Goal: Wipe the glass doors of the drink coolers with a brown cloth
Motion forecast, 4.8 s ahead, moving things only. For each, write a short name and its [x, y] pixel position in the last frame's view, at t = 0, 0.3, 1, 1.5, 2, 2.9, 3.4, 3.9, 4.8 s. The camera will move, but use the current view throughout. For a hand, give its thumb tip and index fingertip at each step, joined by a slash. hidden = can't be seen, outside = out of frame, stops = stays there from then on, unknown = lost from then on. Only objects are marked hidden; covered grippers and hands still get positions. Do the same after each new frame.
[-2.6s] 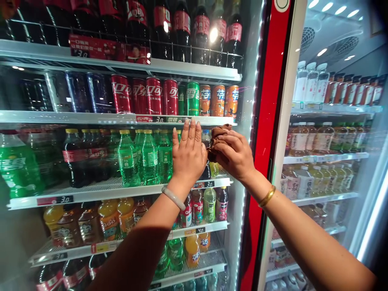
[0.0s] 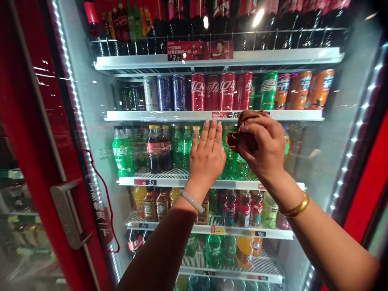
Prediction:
brown cloth: [244, 132] [241, 145] [238, 135] [225, 141] [209, 139] [162, 147] [146, 148] [126, 160] [140, 168]
left hand: [220, 147]/[221, 123] [219, 147]/[221, 123] [218, 149]/[219, 125] [196, 144]/[193, 119] [183, 147]/[180, 121] [152, 151]/[144, 128] [137, 155]/[127, 133] [125, 171]/[114, 152] [130, 183]/[122, 168]
right hand: [239, 141]/[238, 133] [237, 159]/[235, 154] [230, 144]/[230, 136] [221, 148]/[221, 141] [204, 146]/[202, 139] [161, 158]/[152, 154] [146, 162]/[135, 159] [123, 176]/[117, 175] [130, 187]/[125, 183]

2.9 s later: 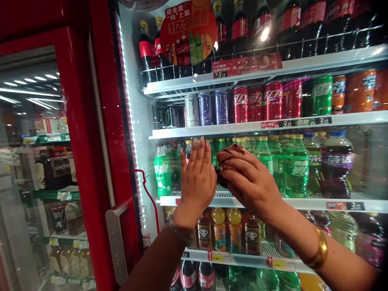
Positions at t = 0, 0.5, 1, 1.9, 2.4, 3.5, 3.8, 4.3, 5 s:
brown cloth: [229, 162] [211, 163] [187, 177] [200, 185] [204, 191] [252, 209] [263, 194] [282, 194] [293, 199]
left hand: [210, 166]/[209, 142] [194, 171]/[191, 149] [180, 189]/[175, 169] [183, 201]/[180, 185] [184, 207]/[181, 190] [219, 213]/[217, 194] [231, 215]/[229, 194] [244, 219]/[245, 198] [261, 220]/[264, 198]
right hand: [227, 173]/[221, 169] [211, 179]/[203, 176] [186, 195]/[181, 194] [194, 208]/[189, 204] [202, 214]/[195, 209] [253, 224]/[248, 219] [257, 214]/[255, 204] [273, 212]/[275, 205] [287, 215]/[292, 209]

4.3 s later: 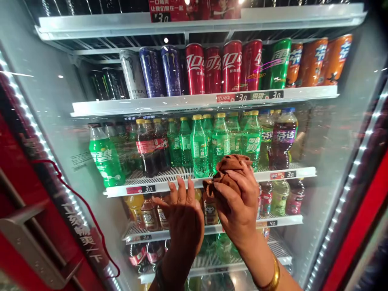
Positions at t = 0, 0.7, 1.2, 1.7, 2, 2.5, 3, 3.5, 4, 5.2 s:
brown cloth: [226, 175] [237, 178] [243, 180] [260, 177] [289, 179] [300, 181] [308, 176] [321, 183] [327, 184] hidden
left hand: [193, 203]/[190, 183] [208, 201]/[209, 181] [216, 199]/[218, 179] [233, 201]/[238, 178] [245, 198]/[249, 175] [260, 198]/[265, 174] [270, 199]/[274, 174] [279, 199]/[285, 174] [285, 201]/[291, 175] [298, 199]/[301, 174]
right hand: [216, 193]/[215, 187] [230, 194]/[232, 189] [235, 196]/[236, 191] [253, 193]/[256, 191] [278, 190]/[286, 187] [288, 191]/[294, 189] [294, 188]/[304, 185] [306, 192]/[316, 190] [314, 194]/[325, 191] unknown

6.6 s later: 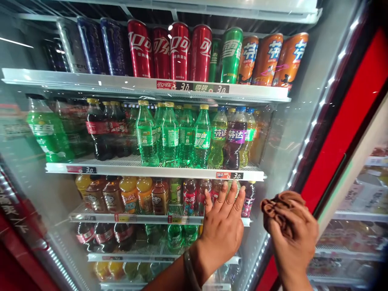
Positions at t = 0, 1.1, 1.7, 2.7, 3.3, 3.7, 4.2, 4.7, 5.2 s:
brown cloth: [281, 210] [253, 205] [232, 202] [186, 202] [153, 197] [146, 202] [124, 203] [96, 207] [78, 215]
left hand: [237, 215]/[243, 191] [215, 218]/[221, 196] [196, 220]/[197, 196] [156, 216]/[152, 193] [134, 213]/[129, 191] [119, 214]/[112, 192] [98, 218]/[89, 196] [76, 218]/[62, 197] [57, 222]/[41, 202]
right hand: [266, 213]/[273, 211] [241, 212]/[245, 212] [221, 211]/[223, 210] [179, 214]/[176, 211] [147, 211]/[140, 210] [139, 215]/[132, 213] [119, 216]/[109, 215] [92, 221]/[78, 218] [72, 231]/[57, 228]

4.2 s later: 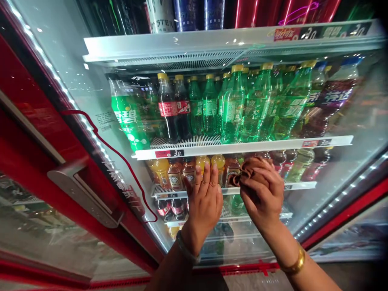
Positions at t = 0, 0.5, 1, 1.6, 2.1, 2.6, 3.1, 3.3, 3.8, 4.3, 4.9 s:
brown cloth: [246, 172] [221, 178] [204, 187] [189, 193] [194, 200] [199, 202] [204, 204] [214, 191] [234, 190] [253, 190] [280, 186]
left hand: [216, 189]/[216, 169] [194, 191]/[191, 172] [176, 196]/[170, 179] [170, 207]/[164, 193] [173, 209]/[168, 196] [181, 211]/[177, 197] [188, 207]/[185, 193] [194, 206]/[192, 192] [210, 207]/[213, 192] [233, 207]/[239, 192] [263, 203]/[274, 188]
right hand: [241, 185]/[241, 183] [219, 190]/[214, 189] [204, 200]/[196, 198] [189, 207]/[181, 207] [193, 213]/[186, 214] [200, 213]/[193, 213] [207, 213]/[200, 213] [213, 205]/[207, 202] [233, 203]/[227, 200] [252, 204]/[246, 201] [280, 201]/[274, 197]

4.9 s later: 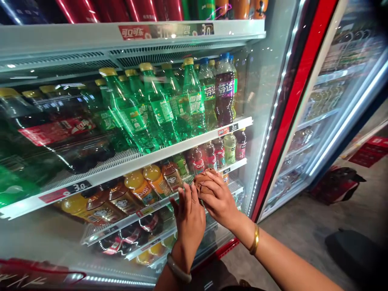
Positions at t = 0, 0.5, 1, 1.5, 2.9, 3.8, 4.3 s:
brown cloth: [204, 183] [223, 170] [236, 167] [249, 157] [250, 170] [237, 185] [229, 190]
left hand: [197, 203]/[195, 189] [213, 191]/[214, 178] [227, 182]/[229, 168] [238, 179]/[240, 164] [235, 187]/[234, 173] [221, 195]/[219, 182] [216, 201]/[213, 189]
right hand: [204, 198]/[199, 197] [226, 183]/[221, 182] [238, 178]/[235, 176] [250, 168]/[248, 165] [251, 179]/[250, 177] [240, 192]/[236, 192] [230, 196]/[227, 199]

